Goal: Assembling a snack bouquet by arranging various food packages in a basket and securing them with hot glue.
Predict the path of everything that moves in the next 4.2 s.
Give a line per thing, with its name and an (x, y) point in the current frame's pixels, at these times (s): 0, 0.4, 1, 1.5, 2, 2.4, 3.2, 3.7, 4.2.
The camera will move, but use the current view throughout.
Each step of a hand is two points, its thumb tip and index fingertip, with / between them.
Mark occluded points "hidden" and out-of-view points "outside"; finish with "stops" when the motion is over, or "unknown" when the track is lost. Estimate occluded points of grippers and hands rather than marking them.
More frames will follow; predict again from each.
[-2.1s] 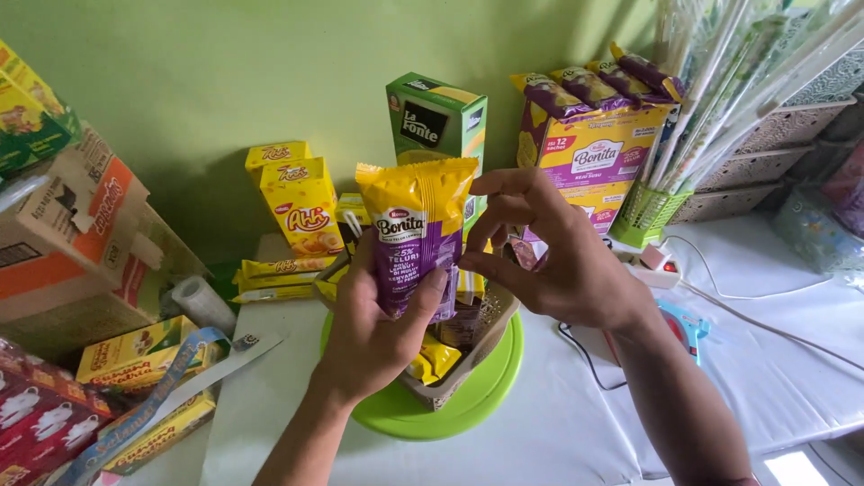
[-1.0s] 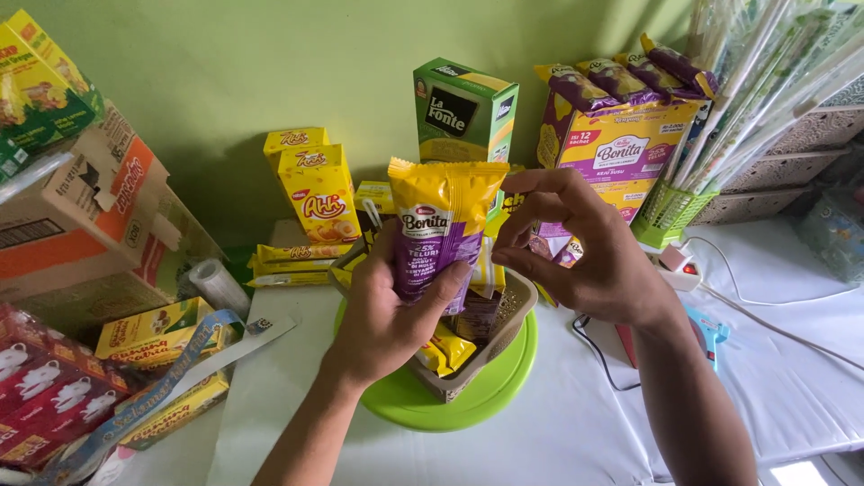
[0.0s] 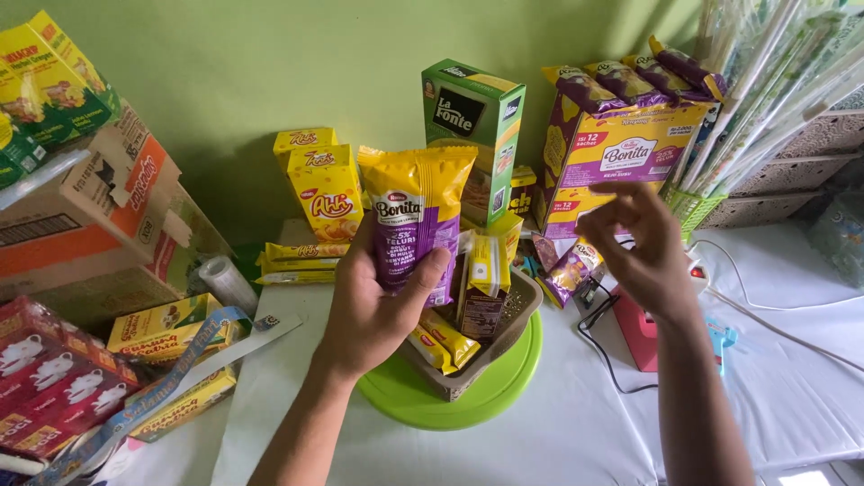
yellow and purple Bonita snack packet: (414, 220) (412, 222) (400, 224) (409, 207) (453, 186) (438, 180) stops
left hand: (442, 256)/(427, 215) (442, 260)/(425, 213) (431, 260)/(414, 220) (442, 252)/(422, 194) (471, 228)/(455, 197) (471, 219)/(439, 174) (472, 225)/(430, 176) (469, 222)/(427, 174) (461, 214)/(435, 189)
right hand: (581, 225)/(589, 193) (541, 313)/(530, 307) (552, 333)/(565, 317) (463, 254)/(464, 221) (491, 203)/(498, 207) (485, 198)/(489, 190) (483, 194)/(488, 188) stops

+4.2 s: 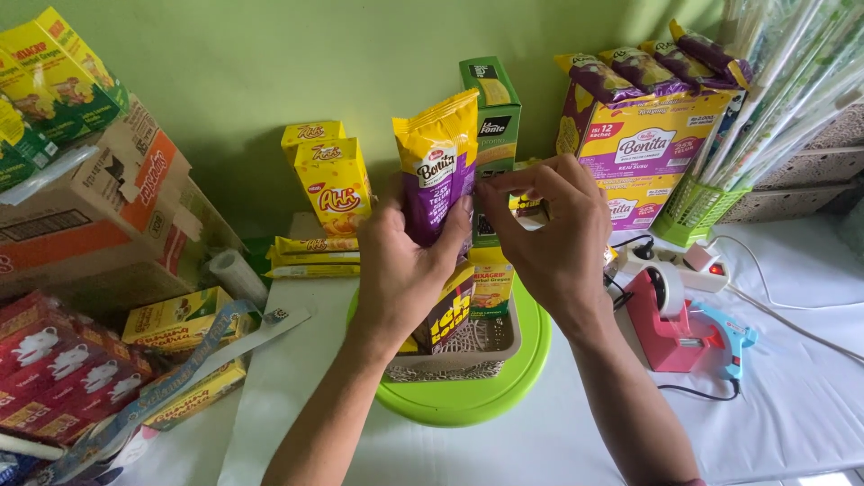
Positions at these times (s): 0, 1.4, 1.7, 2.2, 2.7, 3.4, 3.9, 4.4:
left hand: (463, 211)/(437, 185) (465, 204)/(440, 179) (467, 203)/(440, 176) (481, 225)/(430, 173) (473, 246)/(427, 185) (472, 249)/(429, 190) (472, 256)/(445, 205) (481, 258)/(452, 206)
right hand: (483, 186)/(491, 184) (476, 182)/(522, 135) (478, 180)/(502, 149) (497, 189)/(517, 150) (474, 188)/(525, 138) (475, 191)/(523, 145) stops

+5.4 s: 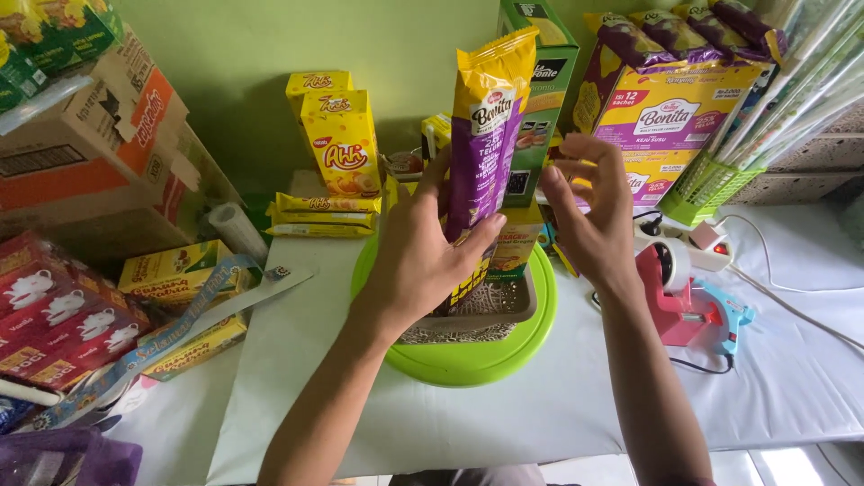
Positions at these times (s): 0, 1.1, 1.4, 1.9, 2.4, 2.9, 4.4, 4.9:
yellow and purple Bonita snack packet: (486, 135) (550, 75) (550, 75) (550, 75) (550, 75) (550, 75) (550, 75) (534, 57)
left hand: (502, 220)/(467, 148) (382, 211)/(336, 161) (311, 219)/(304, 200) (299, 238)/(302, 238) (326, 247)/(331, 246) (361, 266)/(360, 252) (363, 274)/(360, 260) (363, 277)/(363, 262)
right hand: (548, 172)/(565, 147) (536, 297)/(561, 273) (544, 283)/(571, 264) (561, 251)/(567, 246) (565, 264)/(569, 269) (604, 118)/(597, 116) (537, 117)/(549, 94) (511, 13)/(515, 10)

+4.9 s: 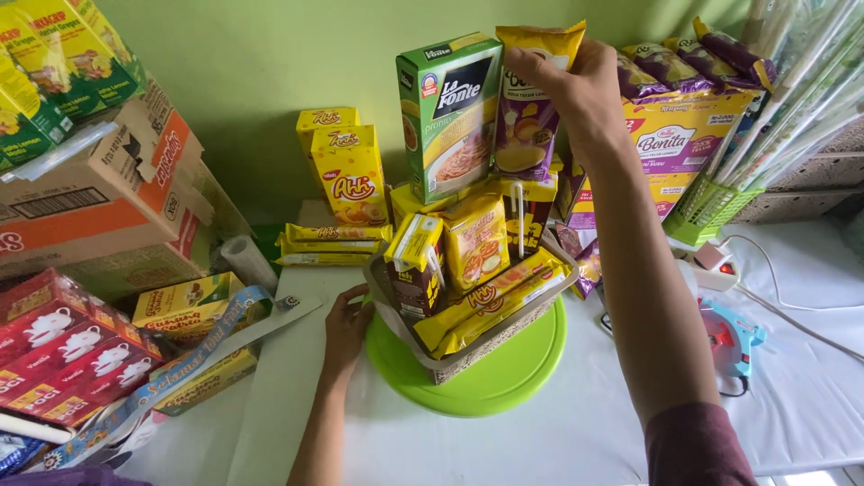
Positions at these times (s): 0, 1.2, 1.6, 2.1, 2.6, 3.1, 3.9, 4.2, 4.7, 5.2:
round green turntable: (463, 329) (463, 329) (459, 326) (454, 322) (461, 309) stops
beige basket filled with snacks: (468, 285) (468, 285) (460, 284) (454, 281) (467, 266) stops
left hand: (370, 304)/(370, 288) (370, 299)/(370, 285) (360, 299)/(362, 286) (354, 303)/(351, 288) (545, 456)/(538, 452) (678, 293)/(667, 261) (703, 342)/(681, 277) (692, 348)/(679, 281) stops
right hand: (509, 59)/(513, 54) (577, 167)/(582, 138) (627, 235)/(622, 228) (601, 302)/(599, 294) (686, 297)/(681, 293) (682, 267)/(686, 260) (689, 310)/(700, 298) (692, 310)/(705, 296) (709, 329)/(721, 316) (709, 335)/(720, 323)

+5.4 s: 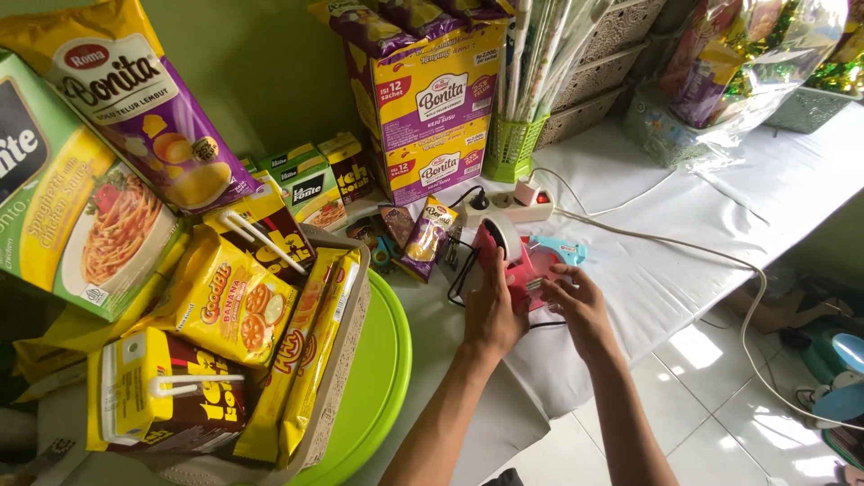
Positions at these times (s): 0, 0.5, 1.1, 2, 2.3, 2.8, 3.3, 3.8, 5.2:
left hand: (530, 302)/(501, 244) (528, 304)/(505, 256) (527, 304)/(511, 262) (527, 303)/(515, 267) (529, 300)/(516, 270) (529, 298)/(522, 281) stops

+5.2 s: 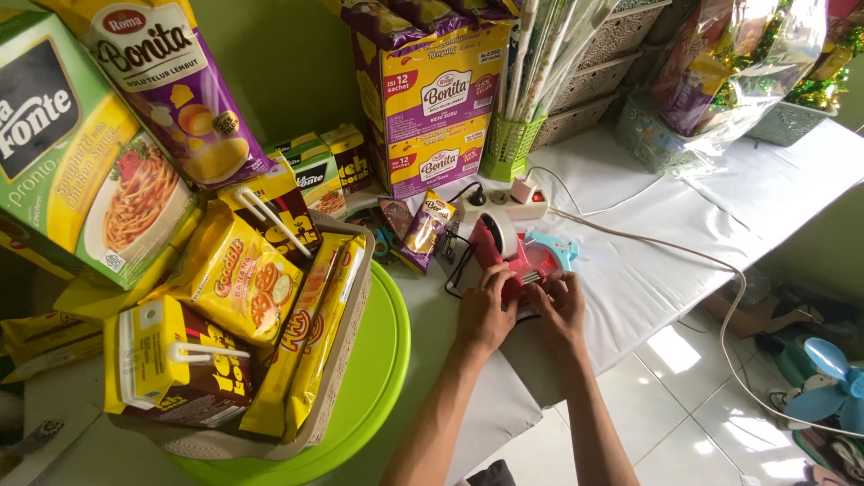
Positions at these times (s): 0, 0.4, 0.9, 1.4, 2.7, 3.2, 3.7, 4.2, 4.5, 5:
yellow and purple Bonita snack packet: (425, 231) (425, 231) (425, 231) (425, 231) (428, 227) (441, 229) (444, 297) (447, 312) (440, 315) (439, 300)
left hand: (519, 296)/(515, 276) (518, 296)/(516, 275) (520, 295)/(516, 276) (521, 295)/(516, 275) (437, 348)/(435, 309) (418, 358)/(408, 308) (425, 302)/(431, 281) (444, 304)/(425, 284) (441, 306)/(422, 289) (453, 319)/(413, 281)
right hand: (531, 284)/(549, 274) (531, 286)/(554, 274) (529, 285)/(553, 274) (530, 290)/(552, 278) (418, 235)/(448, 218) (432, 246)/(466, 238) (465, 353)/(514, 354) (493, 258)/(560, 237) (452, 250)/(519, 194) (462, 239)/(493, 184)

